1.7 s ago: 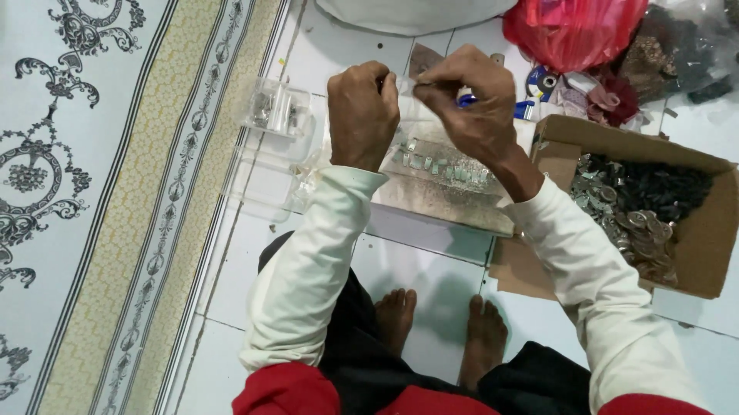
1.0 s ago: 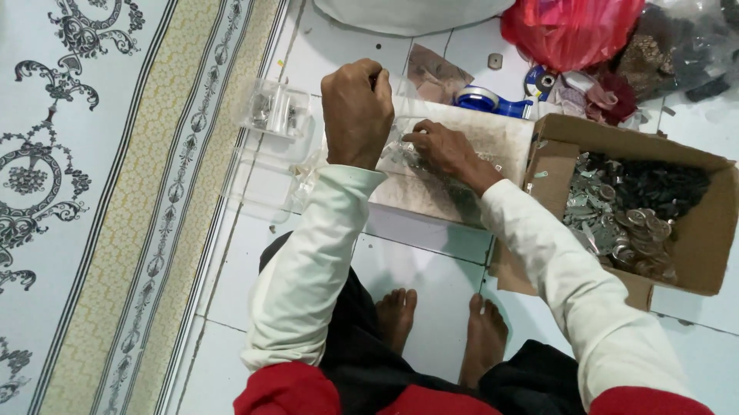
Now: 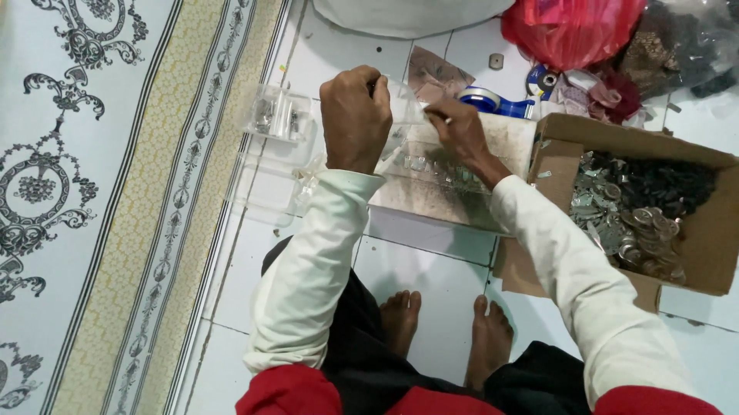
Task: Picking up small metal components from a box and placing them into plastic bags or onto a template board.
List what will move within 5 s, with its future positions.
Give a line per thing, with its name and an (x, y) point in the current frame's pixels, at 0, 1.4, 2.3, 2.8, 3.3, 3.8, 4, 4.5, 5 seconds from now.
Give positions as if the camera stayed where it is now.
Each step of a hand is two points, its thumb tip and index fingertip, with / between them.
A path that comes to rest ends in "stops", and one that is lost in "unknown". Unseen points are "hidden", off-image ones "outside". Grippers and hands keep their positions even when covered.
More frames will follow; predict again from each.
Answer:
small flat metal pieces: hidden hidden (496, 173) (497, 168) (501, 169) (504, 159) (504, 155) (492, 104) (412, 118)
left hand: (379, 78)/(374, 104) (371, 78)/(374, 98) (384, 77)/(387, 92) (386, 78)/(387, 102) (389, 78)/(391, 97) (390, 78)/(391, 96) (390, 78)/(391, 96) (396, 82)/(398, 95) (401, 82)/(403, 98)
right hand: (426, 115)/(422, 110) (424, 140)/(424, 140) (505, 180)/(495, 172) (508, 178)/(499, 164) (506, 175)/(496, 165) (513, 164)/(504, 161) (511, 163)/(501, 154) (494, 97)/(500, 87) (415, 120)/(422, 113)

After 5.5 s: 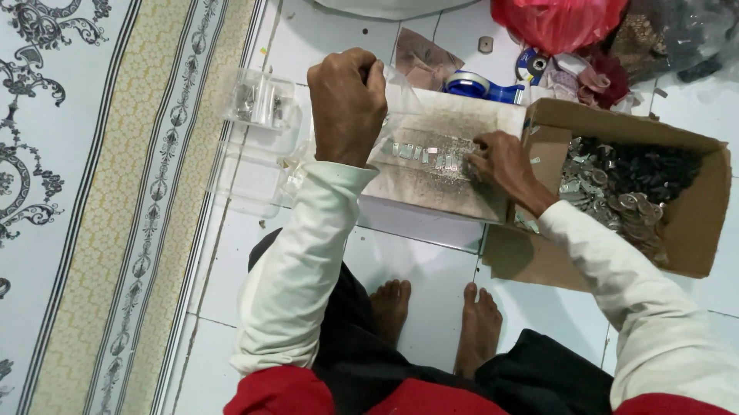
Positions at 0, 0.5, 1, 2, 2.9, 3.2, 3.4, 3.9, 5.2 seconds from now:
small flat metal pieces: hidden hidden (451, 163) (455, 156) (464, 139) (439, 95) hidden hidden hidden
right hand: (466, 156)/(472, 146) (470, 162)/(471, 149) (480, 138)/(486, 120) (451, 154)/(457, 152) (463, 137)/(463, 130) (446, 90)/(452, 79) (410, 105)/(411, 96) (433, 161)/(434, 139) (460, 170)/(454, 160)

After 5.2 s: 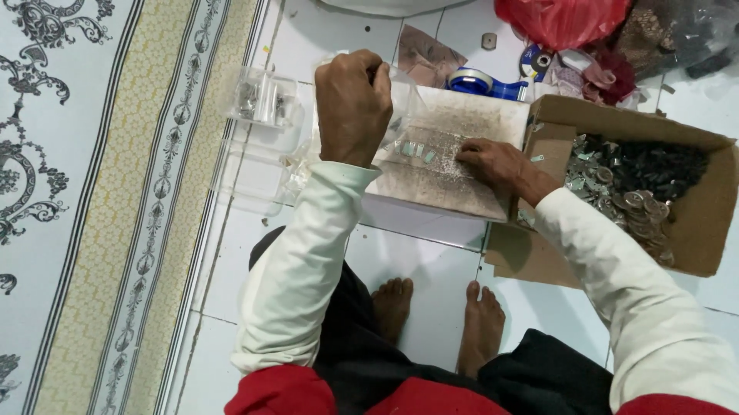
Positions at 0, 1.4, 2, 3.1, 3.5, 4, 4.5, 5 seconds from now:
small flat metal pieces: hidden hidden (426, 151) (432, 157) (438, 135) (398, 107) hidden hidden
right hand: (462, 167)/(456, 157) (441, 153)/(419, 144) (435, 165)/(419, 151) (434, 162)/(431, 158) (437, 144)/(438, 133) (407, 106)/(408, 100) (425, 120)/(419, 109) (415, 153)/(413, 149)

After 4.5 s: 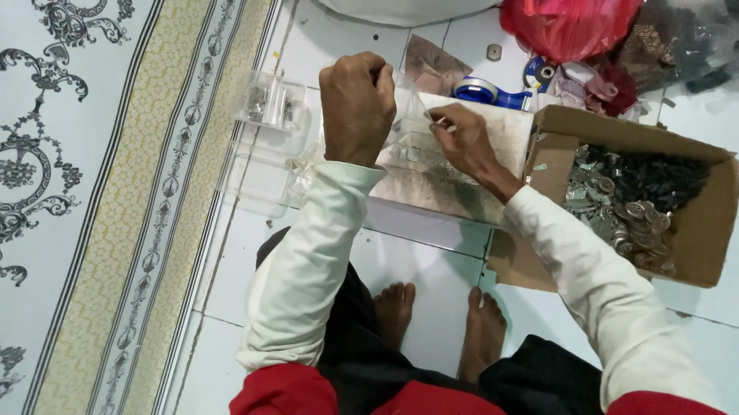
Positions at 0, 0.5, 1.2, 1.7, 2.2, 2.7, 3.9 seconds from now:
small flat metal pieces: (412, 153) (417, 153) (449, 77) (442, 64) hidden hidden hidden
right hand: (431, 125)/(425, 114) (420, 158)/(418, 154) (448, 80)/(456, 76) (451, 70)/(449, 68) (402, 155)/(391, 150) (409, 152)/(410, 149) (466, 95)/(462, 90)

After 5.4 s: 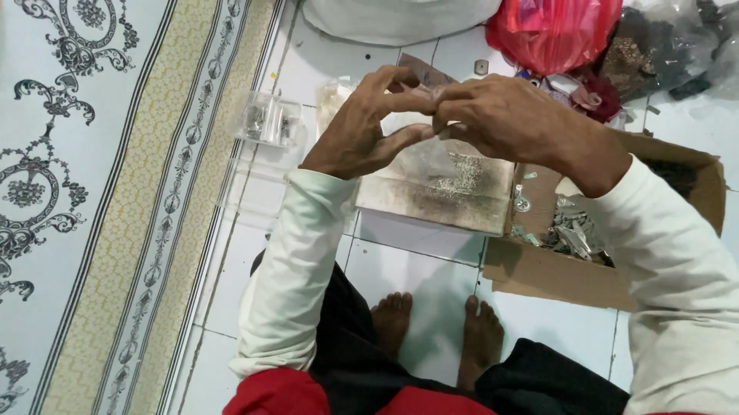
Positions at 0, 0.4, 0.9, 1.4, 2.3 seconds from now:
small clear plastic bag: (425, 144) (451, 150) (448, 139) (457, 107) (446, 169)
left hand: (431, 136)/(438, 111) (432, 150)/(424, 141) (440, 141)/(454, 96) (438, 86)/(442, 78) (404, 241)/(407, 239)
right hand: (447, 138)/(441, 131) (480, 159)/(492, 140) (481, 127)/(473, 81) (495, 65)/(506, 23) (444, 189)/(432, 163)

